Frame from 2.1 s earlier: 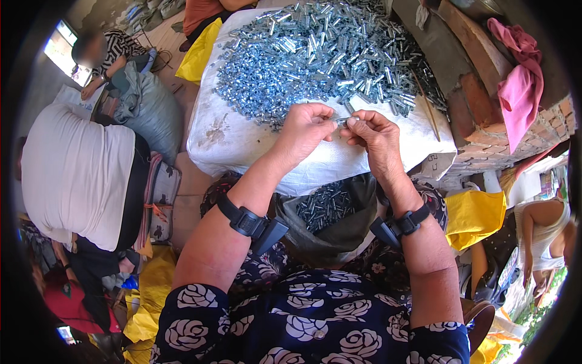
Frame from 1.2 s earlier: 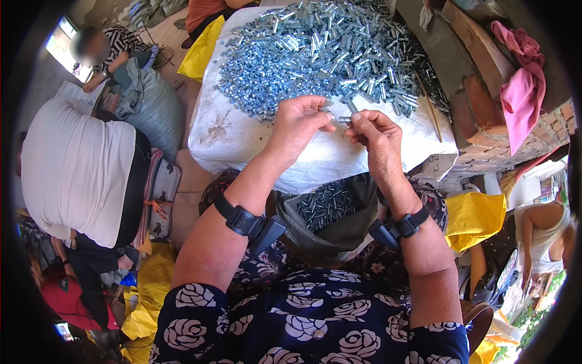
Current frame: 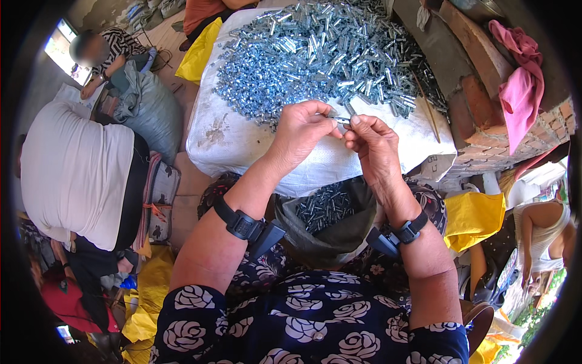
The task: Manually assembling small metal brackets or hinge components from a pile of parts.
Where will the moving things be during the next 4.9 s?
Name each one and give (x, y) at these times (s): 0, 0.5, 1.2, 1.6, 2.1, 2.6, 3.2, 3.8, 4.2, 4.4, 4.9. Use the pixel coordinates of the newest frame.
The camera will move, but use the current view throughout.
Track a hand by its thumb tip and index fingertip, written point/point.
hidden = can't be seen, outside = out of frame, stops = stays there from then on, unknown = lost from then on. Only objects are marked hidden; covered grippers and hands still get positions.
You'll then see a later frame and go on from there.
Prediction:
silver metal channel bracket: (342, 120) (341, 138) hidden hidden hidden hidden hidden hidden hidden hidden hidden
silver metal channel bracket: hidden hidden hidden hidden hidden hidden hidden (362, 105) (362, 120) stops
left hand: (335, 122)/(336, 115) (339, 148)/(344, 135) (274, 108)/(272, 102) (247, 89)/(233, 84) (262, 80)/(244, 77) (294, 72)/(283, 68) (320, 93)/(316, 87) (331, 116)/(336, 112) (333, 115)/(332, 114) (333, 114)/(332, 113) (335, 110)/(336, 105)
right hand: (357, 120)/(355, 119) (354, 134)/(350, 133) (296, 166)/(286, 155) (290, 135)/(283, 125) (284, 140)/(277, 132) (305, 122)/(300, 112) (357, 114)/(359, 102) (366, 112)/(364, 101) (364, 120)/(362, 109) stops

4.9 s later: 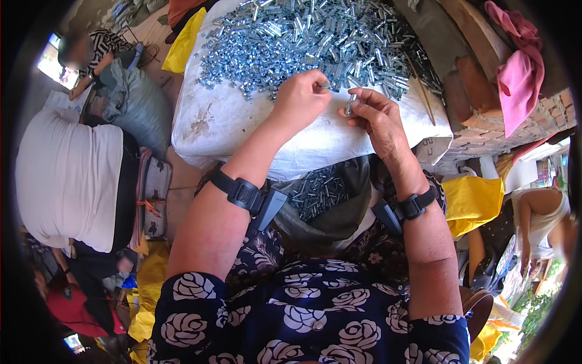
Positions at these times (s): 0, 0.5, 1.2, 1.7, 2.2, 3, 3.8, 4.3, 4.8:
silver metal channel bracket: (350, 106) (345, 101) (340, 99) (342, 97) (341, 100) (342, 130) (346, 125) hidden hidden
left hand: (324, 94)/(325, 89) (333, 98)/(333, 92) (331, 95)/(333, 89) (332, 99)/(335, 93) (331, 101)/(335, 93) (336, 140)/(343, 133) (337, 128)/(343, 128) (329, 91)/(327, 84) (331, 91)/(331, 86)
right hand: (355, 106)/(350, 94) (359, 99)/(357, 94) (355, 100)/(356, 101) (357, 98)/(358, 100) (357, 101)/(357, 102) (355, 127)/(352, 125) (359, 123)/(357, 121) (353, 104)/(352, 97) (351, 87)/(349, 80)

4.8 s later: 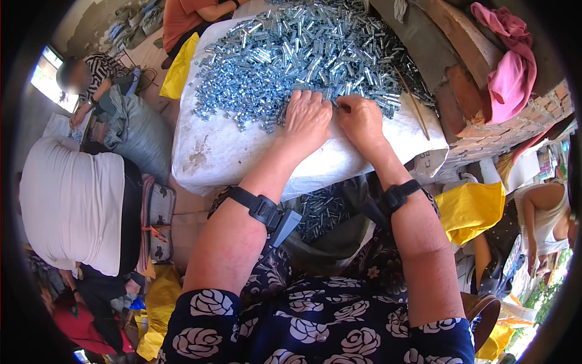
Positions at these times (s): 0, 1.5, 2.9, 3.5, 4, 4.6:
silver metal channel bracket: (337, 105) (333, 124) hidden hidden hidden hidden
silver metal channel bracket: hidden hidden hidden (330, 111) (337, 120) (330, 127)
left hand: (323, 115)/(323, 110) (323, 124)/(326, 120) (311, 129)/(309, 126) (313, 122)/(318, 118) (310, 123)/(314, 117) (322, 122)/(326, 120)
right hand: (343, 109)/(340, 102) (346, 124)/(343, 120) (335, 143)/(334, 138) (334, 116)/(333, 106) (343, 129)/(341, 116) (339, 137)/(335, 126)

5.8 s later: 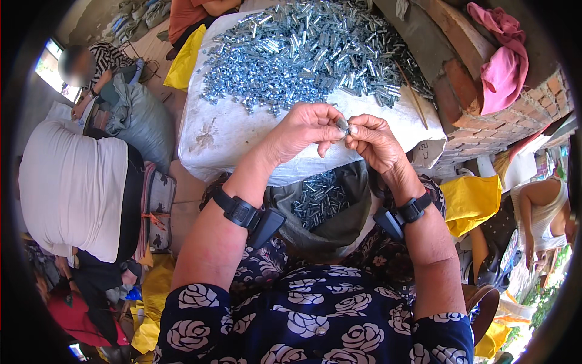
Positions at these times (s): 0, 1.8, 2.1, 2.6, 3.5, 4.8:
silver metal channel bracket: hidden (355, 110) (344, 109) (344, 106) (342, 107) (342, 110)
left hand: (341, 134)/(347, 126) (335, 109)/(336, 104) stops
right hand: (354, 127)/(350, 123) (357, 113)/(354, 102) (357, 108)/(354, 106) (360, 107)/(357, 107) unknown

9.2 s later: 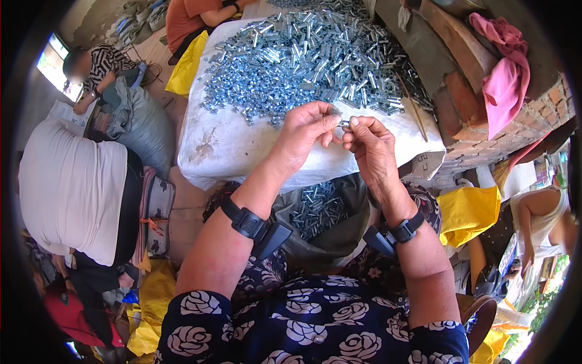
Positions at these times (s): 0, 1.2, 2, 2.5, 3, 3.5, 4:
silver metal channel bracket: (344, 124) (340, 141) (327, 202) hidden hidden hidden hidden
silver metal channel bracket: hidden hidden hidden hidden (330, 103) (339, 118) (328, 127)
left hand: (336, 117)/(339, 117) (337, 146)/(342, 141) (325, 183)/(326, 183) (306, 129)/(309, 127) (308, 127)/(314, 126) (316, 122)/(318, 114) (322, 124)/(324, 120)
right hand: (357, 122)/(355, 122) (352, 137)/(347, 139) (332, 187)/(329, 185) (343, 113)/(334, 101) (339, 107)/(334, 98) (341, 126)/(339, 119) (335, 133)/(331, 126)

